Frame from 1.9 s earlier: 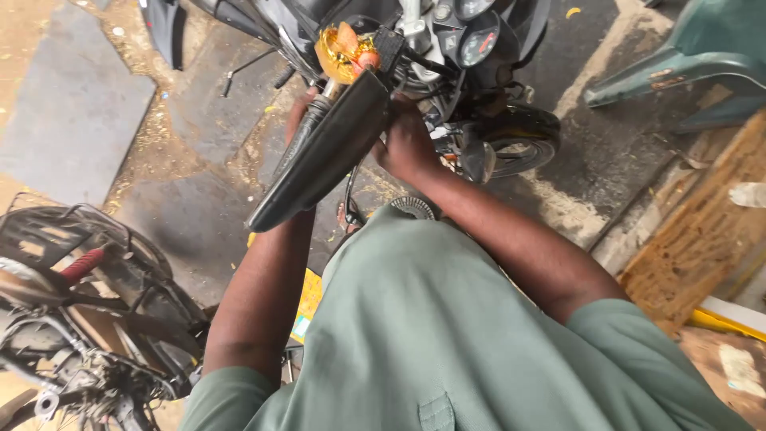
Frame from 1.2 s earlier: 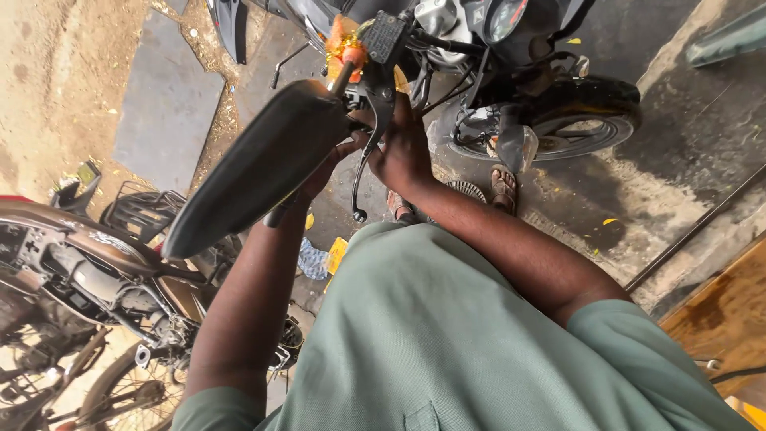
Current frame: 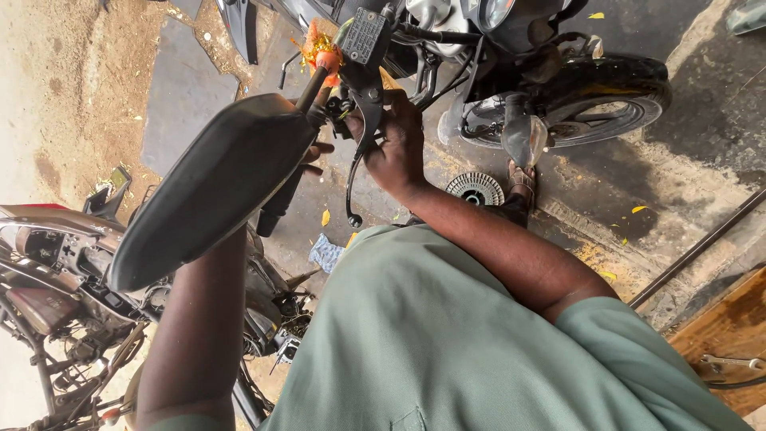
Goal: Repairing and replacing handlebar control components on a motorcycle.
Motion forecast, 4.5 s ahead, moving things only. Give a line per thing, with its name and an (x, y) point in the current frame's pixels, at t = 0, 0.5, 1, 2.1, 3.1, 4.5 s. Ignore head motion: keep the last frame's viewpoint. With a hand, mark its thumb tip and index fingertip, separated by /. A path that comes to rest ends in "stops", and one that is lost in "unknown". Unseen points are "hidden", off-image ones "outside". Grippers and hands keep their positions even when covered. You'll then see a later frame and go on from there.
left hand: (287, 125)/(306, 125) (300, 118)/(311, 110) (305, 143)/(308, 128) (340, 152)/(358, 143) (355, 152)/(370, 147) (332, 139)/(338, 114)
right hand: (347, 123)/(355, 116) (355, 121)/(362, 113) (362, 138)/(356, 124) (443, 183)/(451, 162) (393, 159)/(384, 150) (371, 175)/(373, 160)

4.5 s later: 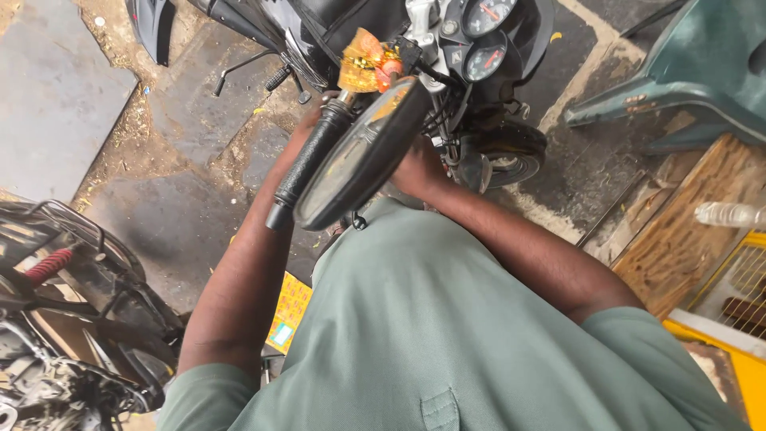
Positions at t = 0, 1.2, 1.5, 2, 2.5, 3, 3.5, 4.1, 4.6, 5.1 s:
black handlebar switch housing with cable: hidden hidden hidden hidden (425, 116) (419, 111) (420, 109) (419, 109) (418, 110) (405, 114)
black ribbed throttle grip: (309, 159) (309, 159) (309, 159) (309, 159) (309, 159) (309, 159) (309, 159) (309, 159) (309, 159) (352, 139)
left hand: (348, 118)/(350, 95) (355, 101)/(370, 95) (371, 108)/(380, 99) (359, 129)/(362, 114) (399, 107)/(398, 88) (414, 108)/(407, 98) (417, 103)/(410, 88) (419, 115)/(417, 97) (398, 118)/(398, 103) (359, 142)/(361, 129)
right hand: (379, 159)/(383, 144) (392, 175)/(399, 131) (409, 150)/(406, 123) (433, 121)/(436, 115) (427, 118)/(428, 105) (422, 115)/(421, 103) (425, 110)/(423, 100) (426, 110)/(422, 95) (436, 103)/(432, 96) (434, 103)/(429, 95)

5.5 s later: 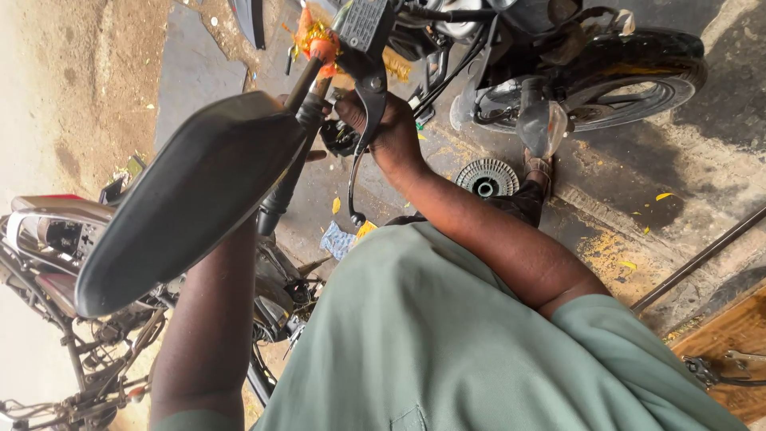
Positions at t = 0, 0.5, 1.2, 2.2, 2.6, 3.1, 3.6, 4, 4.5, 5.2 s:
black handlebar switch housing with cable: (339, 136) (336, 138) (330, 137) (351, 172) (361, 189) hidden hidden hidden hidden hidden
black ribbed throttle grip: (288, 168) (284, 168) (277, 165) (334, 178) (355, 182) (310, 163) (313, 172) (337, 186) (325, 168) (313, 160)
left hand: (302, 179)/(306, 162) (308, 184)/(313, 168) (312, 193)/(318, 177) (299, 183)/(309, 164) (357, 185)/(358, 179) (281, 127)/(271, 124) (303, 132)/(298, 122) (321, 163)/(328, 151) (249, 55)/(262, 29) (244, 73)/(250, 67)
right hand: (342, 109)/(345, 112) (337, 110)/(335, 101) (332, 105)/(321, 99) (369, 181)/(355, 147) (381, 220)/(383, 192) (277, 189)/(277, 193) (244, 191)/(280, 163) (269, 192)/(296, 181) (252, 174)/(295, 159) (243, 165)/(285, 150)

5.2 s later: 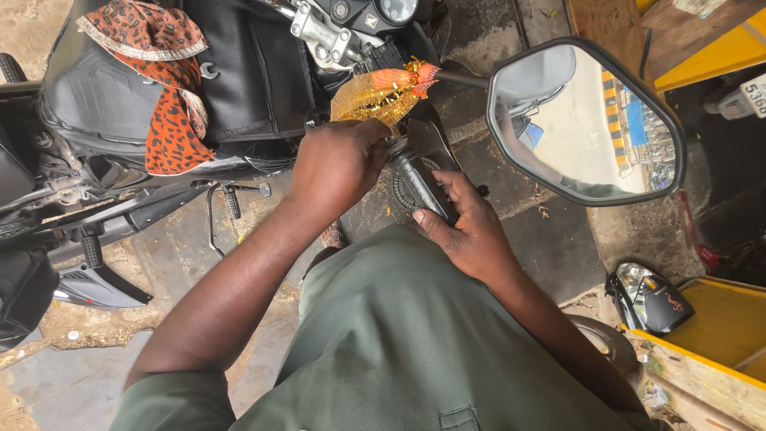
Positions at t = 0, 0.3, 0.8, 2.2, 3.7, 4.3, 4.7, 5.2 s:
left hand: (381, 144)/(384, 135) (377, 151)/(382, 138) (373, 146)/(376, 133) (395, 170)/(373, 145) (407, 148)/(401, 137) (419, 137)/(411, 122) (421, 144)/(413, 120) (413, 135)/(401, 118)
right hand: (418, 212)/(428, 177) (415, 210)/(426, 176) (413, 207)/(425, 173) (450, 190)/(453, 160) (436, 188)/(438, 146) (434, 153)/(421, 126) (431, 158)/(423, 126) (431, 141)/(415, 119)

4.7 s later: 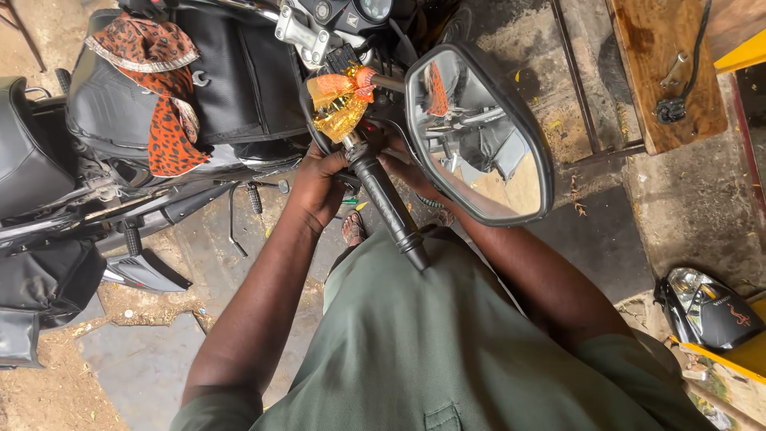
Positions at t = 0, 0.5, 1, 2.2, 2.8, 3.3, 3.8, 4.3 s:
left hand: (355, 151)/(351, 125) (351, 141)/(343, 123) (330, 138)/(341, 123) (339, 138)/(344, 122) (342, 142)/(346, 124) (338, 139)/(346, 125) (334, 142)/(347, 138) (342, 151)/(354, 137)
right hand: (380, 162)/(373, 128) (376, 145)/(368, 121) (375, 153)/(375, 123) (380, 139)/(361, 115) (371, 144)/(369, 111) (376, 144)/(378, 111) (372, 134)/(367, 127) (374, 147)/(362, 127)

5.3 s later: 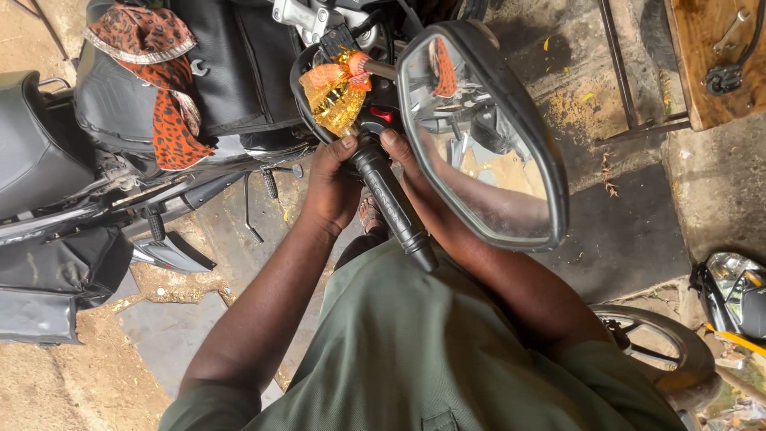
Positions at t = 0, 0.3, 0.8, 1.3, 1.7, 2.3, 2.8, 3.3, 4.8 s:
black handlebar switch housing with cable: (373, 125) (376, 126) (377, 125) (377, 130) (387, 129) (411, 149) (398, 176) (402, 164) (400, 152)
black ribbed throttle grip: (393, 202) (393, 202) (393, 202) (393, 202) (405, 190) (417, 201) (411, 226) (430, 213) (430, 213)
left hand: (347, 140)/(367, 134) (352, 142)/(367, 134) (350, 143)/(368, 137) (362, 147)/(365, 121) (414, 168)/(363, 132) (442, 205)/(440, 211) (403, 219)/(414, 209) (426, 166)/(371, 185) (406, 175)/(373, 165)
right hand: (389, 134)/(382, 117) (391, 132)/(377, 117) (409, 153)/(399, 132) (414, 145)/(393, 135) (498, 174)/(491, 145) (432, 154)/(405, 119) (423, 169)/(404, 145) (433, 164)/(400, 120) (429, 163)/(411, 138)

